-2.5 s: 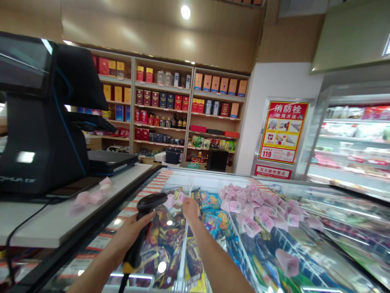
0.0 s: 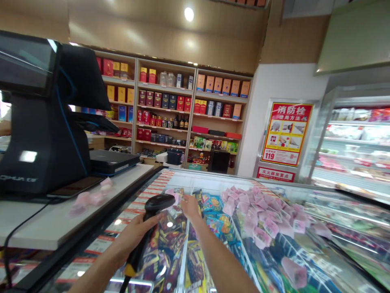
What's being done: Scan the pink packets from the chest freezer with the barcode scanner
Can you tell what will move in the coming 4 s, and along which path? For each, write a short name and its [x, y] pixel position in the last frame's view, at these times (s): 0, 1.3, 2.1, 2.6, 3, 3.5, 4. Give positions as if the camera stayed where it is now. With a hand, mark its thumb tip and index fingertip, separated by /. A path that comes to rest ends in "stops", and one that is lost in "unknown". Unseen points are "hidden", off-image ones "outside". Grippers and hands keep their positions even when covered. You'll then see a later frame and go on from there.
black and yellow barcode scanner: [152, 213] [177, 222] [149, 217] [175, 221] [193, 226] [184, 224] [176, 222]
small pink packet: hidden [219, 200] [181, 205] hidden hidden hidden hidden
small pink packet: hidden hidden hidden hidden [258, 232] [218, 206] [209, 201]
left hand: [166, 213]/[157, 228] [189, 227]/[179, 237] [161, 216]/[152, 234] [186, 223]/[176, 238] [204, 229]/[193, 240] [196, 228]/[184, 240] [188, 227]/[178, 240]
right hand: [184, 201]/[182, 197] [223, 197]/[221, 200] [186, 204]/[185, 195] [232, 208]/[231, 201] [261, 242]/[257, 223] [223, 215]/[218, 200] [213, 208]/[210, 196]

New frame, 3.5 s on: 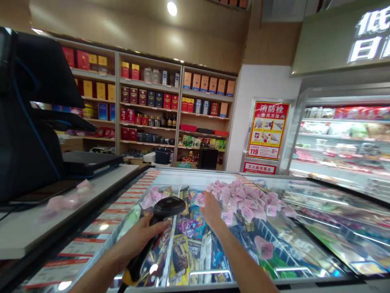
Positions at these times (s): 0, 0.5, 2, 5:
black and yellow barcode scanner: [161, 216] [152, 215] [160, 212] hidden
small pink packet: [200, 199] [192, 196] hidden hidden
left hand: [172, 219]/[162, 232] [164, 218]/[155, 232] [172, 214]/[162, 226] unknown
right hand: [205, 207]/[201, 194] [196, 202]/[193, 191] [229, 216]/[225, 213] [267, 244]/[263, 243]

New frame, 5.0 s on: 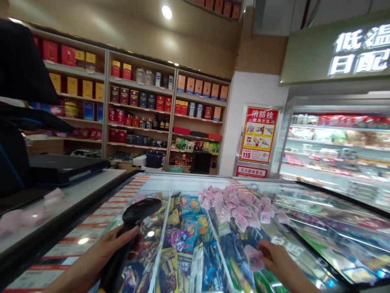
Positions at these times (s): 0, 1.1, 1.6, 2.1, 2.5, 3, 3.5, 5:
black and yellow barcode scanner: hidden [117, 227] [112, 225] [126, 225] [136, 225] [137, 235] [107, 232] [131, 234]
small pink packet: [254, 258] hidden [153, 209] hidden hidden hidden hidden hidden
small pink packet: hidden hidden hidden hidden [214, 192] [187, 203] [167, 206] hidden

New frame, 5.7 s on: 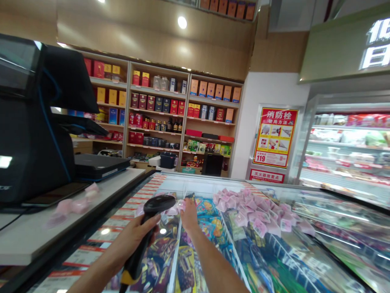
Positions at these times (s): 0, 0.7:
black and yellow barcode scanner: [152, 213] [171, 216]
left hand: [164, 214]/[158, 231] [182, 215]/[177, 228]
right hand: [183, 211]/[182, 200] [224, 206]/[220, 201]

